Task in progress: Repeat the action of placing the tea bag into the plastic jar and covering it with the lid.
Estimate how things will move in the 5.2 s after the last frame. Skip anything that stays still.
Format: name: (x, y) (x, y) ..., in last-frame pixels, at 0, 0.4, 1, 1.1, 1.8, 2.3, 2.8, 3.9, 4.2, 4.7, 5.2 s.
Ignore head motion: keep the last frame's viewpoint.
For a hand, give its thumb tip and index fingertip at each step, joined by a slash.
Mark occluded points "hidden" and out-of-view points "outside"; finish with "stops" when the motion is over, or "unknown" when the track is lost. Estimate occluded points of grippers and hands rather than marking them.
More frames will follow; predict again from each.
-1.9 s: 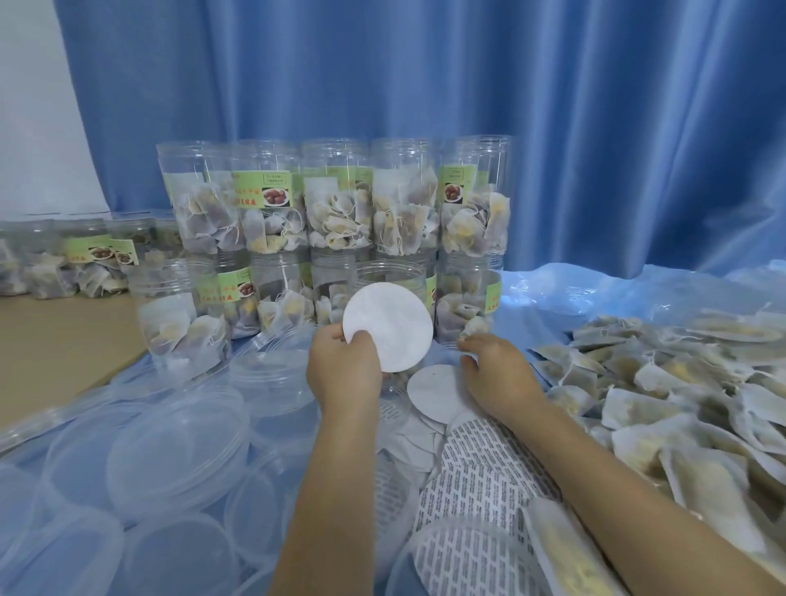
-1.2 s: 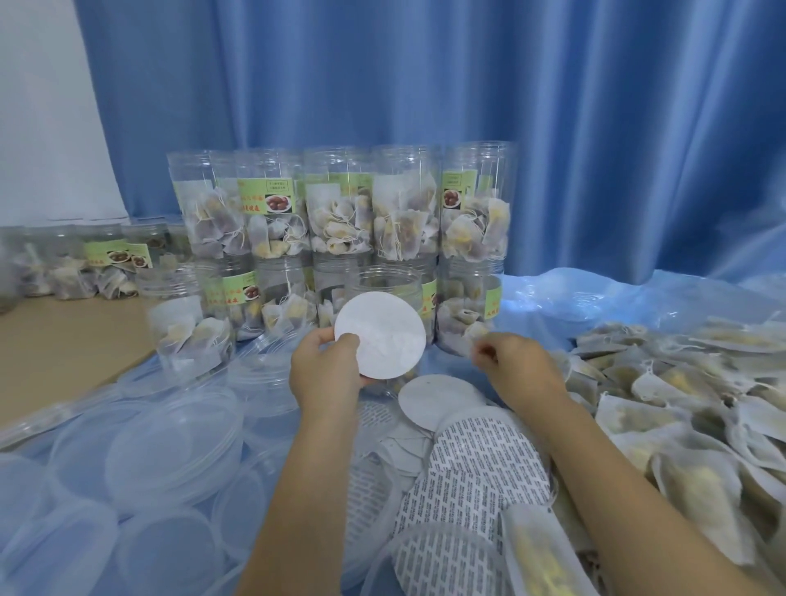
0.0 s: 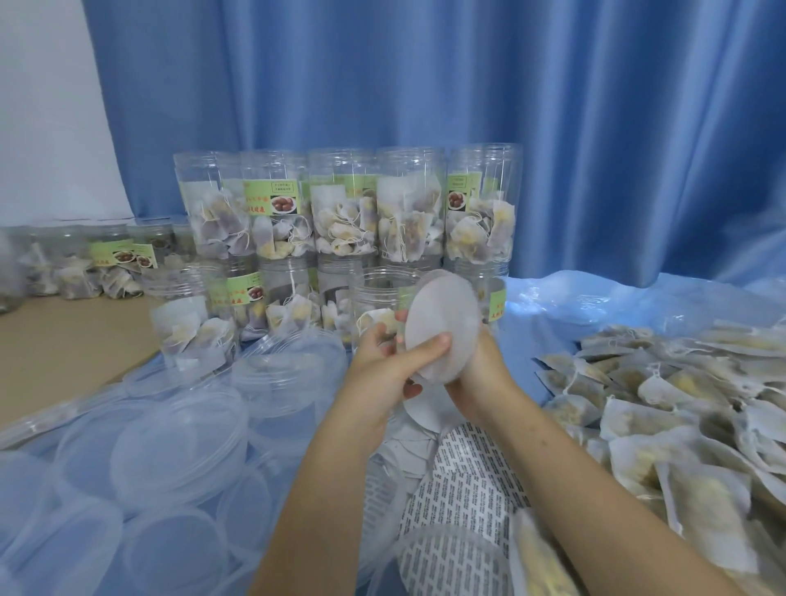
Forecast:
white round seal liner with printed back: (442, 328) (445, 305) (400, 277) (398, 278) hidden hidden hidden (299, 195) (87, 214) (11, 306) (8, 231)
clear plastic lid: (442, 323) (440, 302) (403, 280) (402, 280) (461, 287) (481, 303) (467, 287) (301, 203) (93, 224) (18, 313) (12, 235)
clear jar of tea bags with green label: (383, 320) (383, 320) (386, 336) (387, 335) (380, 307) (396, 312) (397, 311) (292, 287) (80, 324) (20, 408) (22, 275)
left hand: (448, 337)/(406, 322) (425, 311)/(352, 307) (351, 322)/(352, 327) (351, 327)/(354, 332) (334, 285)/(349, 292) (357, 293)/(351, 293) (339, 294)/(359, 296) (256, 312)/(195, 232) outside outside outside
right hand: (436, 306)/(394, 315) (438, 250)/(407, 258) (343, 305)/(346, 263) (345, 312)/(347, 263) (438, 329)/(441, 214) (465, 278)/(457, 246) (425, 280)/(448, 255) (112, 253)/(250, 226) outside outside outside

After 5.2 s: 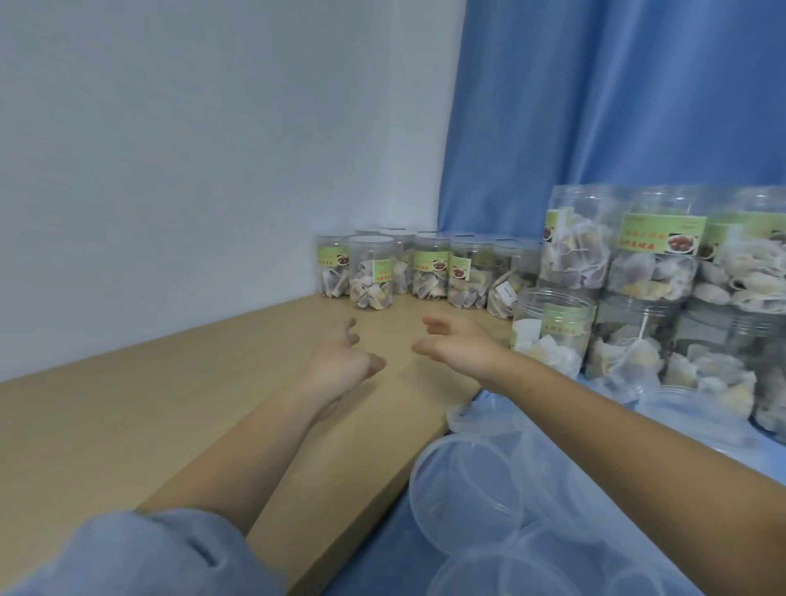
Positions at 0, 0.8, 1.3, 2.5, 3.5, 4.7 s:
clear jar of tea bags with green label: (550, 335) (545, 331) (669, 262) outside outside outside
left hand: (382, 362)/(353, 316) (555, 338)/(519, 288) (672, 313)/(652, 238) outside outside outside
right hand: (407, 345)/(421, 316) (557, 334)/(567, 316) (708, 268)/(710, 233) outside outside outside

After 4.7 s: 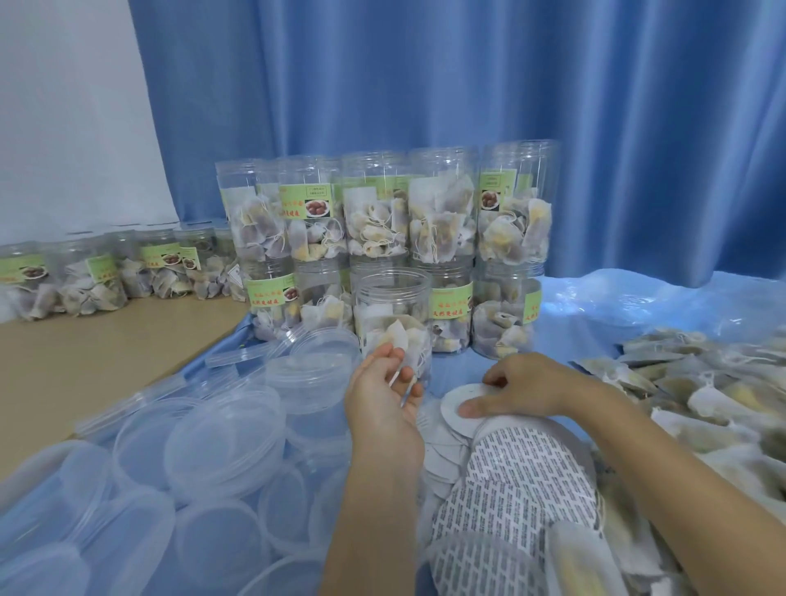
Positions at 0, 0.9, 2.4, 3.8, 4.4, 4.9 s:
clear jar of tea bags with green label: (393, 326) (393, 326) hidden (406, 336) (404, 325) (401, 345)
white round seal liner with printed back: (476, 408) (489, 308) (404, 326) (441, 306) (454, 318) (467, 330)
clear plastic lid: hidden (395, 358) (402, 326) (438, 308) (481, 303) (464, 332)
left hand: (400, 363)/(398, 346) (336, 339)/(363, 337) (389, 328)/(383, 319) (405, 356)/(413, 368) (346, 323)/(378, 338) (341, 337)/(383, 353)
right hand: (455, 412)/(508, 403) (502, 277)/(502, 273) (396, 345)/(414, 262) (407, 348)/(431, 247) (460, 335)/(461, 242) (465, 391)/(433, 282)

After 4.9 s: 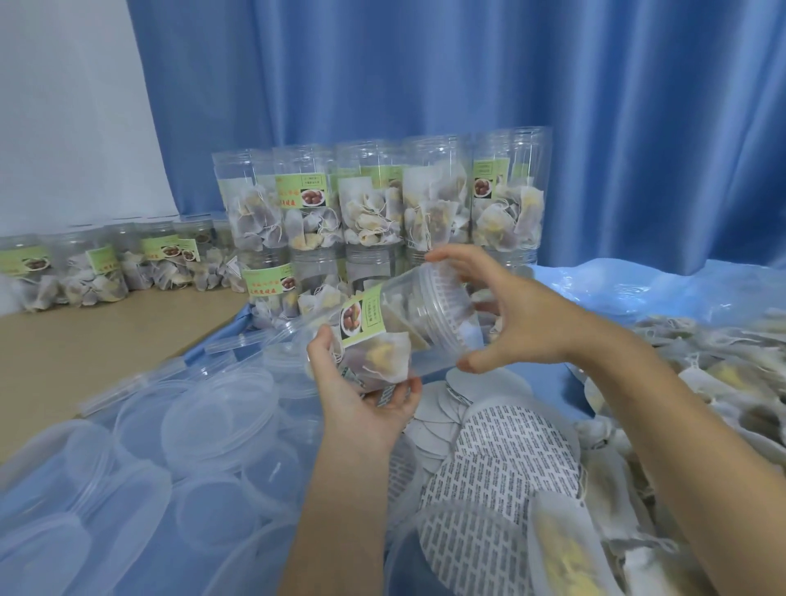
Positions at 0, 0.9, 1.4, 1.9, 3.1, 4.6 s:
clear jar of tea bags with green label: (393, 327) (396, 300) (386, 253) (137, 312) (128, 268) (128, 268)
white round seal liner with printed back: (453, 307) (461, 262) (433, 223) (136, 225) (110, 225) (110, 225)
clear plastic lid: (450, 308) (457, 263) (428, 227) (144, 235) (119, 232) (119, 232)
left hand: (334, 319)/(376, 336) (333, 297)/(391, 310) (429, 298)/(366, 196) outside outside/(12, 281) (446, 216)/(456, 197)
right hand: (453, 369)/(422, 263) (414, 322)/(441, 203) (357, 239)/(439, 153) outside (37, 336)/(93, 284) (502, 184)/(532, 130)

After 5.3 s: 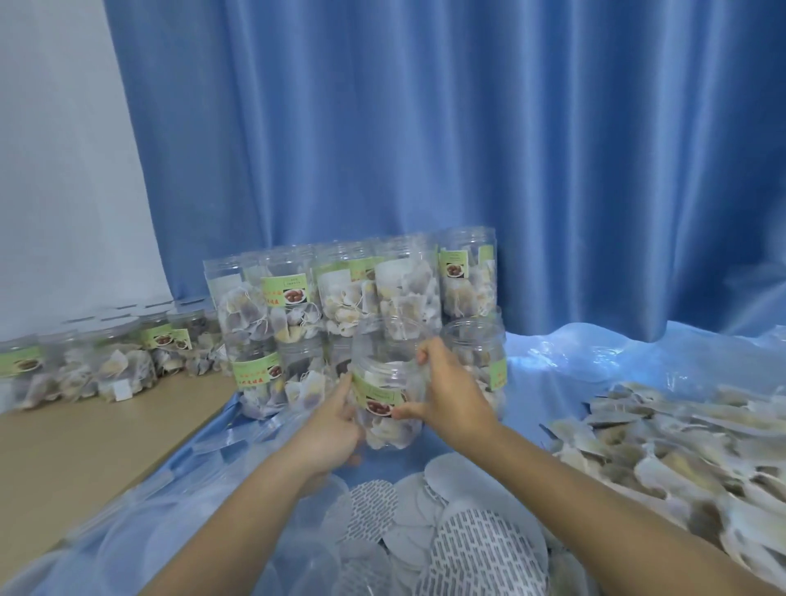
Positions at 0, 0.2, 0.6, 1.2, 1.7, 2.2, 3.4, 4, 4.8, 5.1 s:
clear jar of tea bags with green label: (388, 393) (384, 410) (385, 405) (381, 412) stops
white round seal liner with printed back: (464, 477) (464, 477) (464, 477) (464, 477) (464, 477) (464, 477) (434, 481) (440, 435) (406, 476) (388, 498)
clear plastic lid: hidden hidden hidden hidden hidden hidden (307, 447) (302, 447) (297, 450) (324, 425)
left hand: (364, 432)/(366, 362) (370, 463)/(356, 393) (398, 448)/(385, 431) (413, 445)/(393, 428) (412, 451)/(404, 437) (414, 449)/(406, 436) (359, 476)/(354, 456) (328, 464)/(307, 427) (298, 468)/(261, 466) (332, 424)/(321, 421)
right hand: (388, 413)/(417, 365) (382, 432)/(397, 373) (439, 427)/(423, 385) (547, 467)/(527, 459) (528, 464)/(513, 451) (509, 463)/(504, 439) (417, 506)/(436, 435) (434, 405)/(426, 385) (311, 447)/(310, 429) (330, 412)/(339, 429)

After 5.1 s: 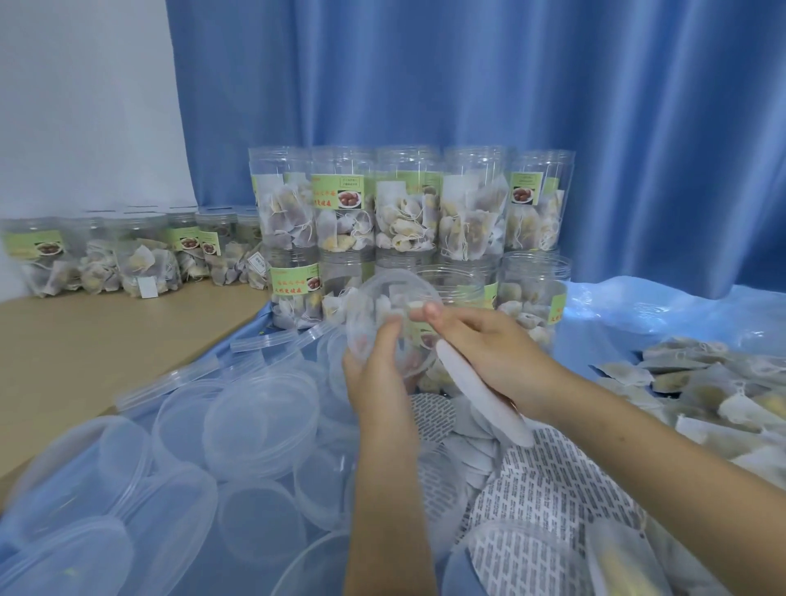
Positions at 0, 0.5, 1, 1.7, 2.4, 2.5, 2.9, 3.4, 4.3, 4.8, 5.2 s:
clear jar of tea bags with green label: (457, 307) hidden hidden (438, 330) (445, 291) (448, 298) (459, 336) (460, 330) (476, 327) (442, 295) (188, 299)
white round seal liner with printed back: (484, 393) (498, 329) (475, 341) hidden hidden hidden hidden hidden (551, 272) (496, 198) (29, 112)
clear plastic lid: (394, 324) (449, 352) (460, 337) (442, 270) (523, 245) (531, 258) (554, 328) (557, 320) (516, 281) (460, 222) (176, 180)
left hand: (403, 324)/(382, 326) (421, 325)/(432, 330) (451, 334)/(443, 313) (402, 354)/(402, 348) (406, 294)/(390, 302) (397, 302)/(392, 298) (421, 317)/(404, 319) (417, 312)/(407, 321) (408, 316)/(440, 336) (464, 338)/(423, 248) (156, 329)/(154, 257)
right hand: (423, 300)/(412, 329) (505, 290)/(515, 263) (469, 326)/(483, 289) (416, 274)/(425, 248) (499, 288)/(532, 218) (519, 284)/(525, 234) (549, 355)/(536, 251) (550, 345)/(530, 254) (503, 365)/(495, 298) (453, 300)/(463, 232) (87, 313)/(200, 240)

